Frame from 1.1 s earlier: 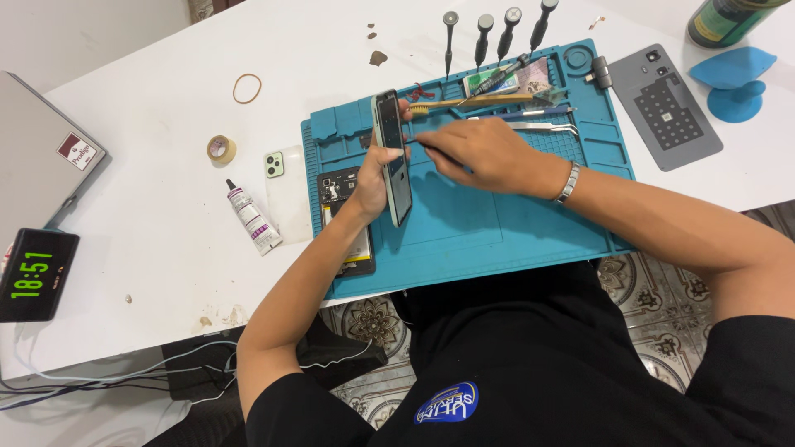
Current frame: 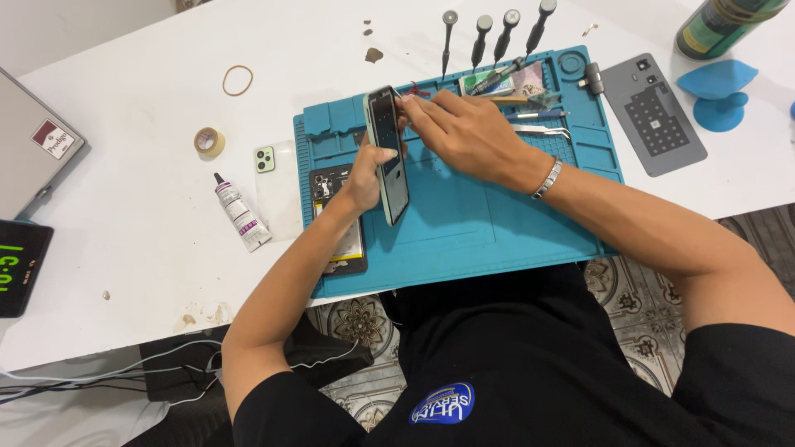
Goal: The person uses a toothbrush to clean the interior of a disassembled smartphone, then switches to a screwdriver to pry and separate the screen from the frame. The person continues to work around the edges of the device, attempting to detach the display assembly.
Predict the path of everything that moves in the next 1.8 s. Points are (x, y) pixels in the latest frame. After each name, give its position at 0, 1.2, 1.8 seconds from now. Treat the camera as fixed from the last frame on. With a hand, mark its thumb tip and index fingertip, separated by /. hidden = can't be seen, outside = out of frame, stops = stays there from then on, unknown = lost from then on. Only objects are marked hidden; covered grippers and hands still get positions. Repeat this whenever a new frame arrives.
light green smartphone: (388, 154) (394, 167) (397, 168)
left hand: (395, 137)/(415, 102) (367, 128)/(422, 145) (352, 125)/(414, 155)
right hand: (417, 123)/(398, 88) (412, 148)/(397, 115) (427, 136)/(404, 105)

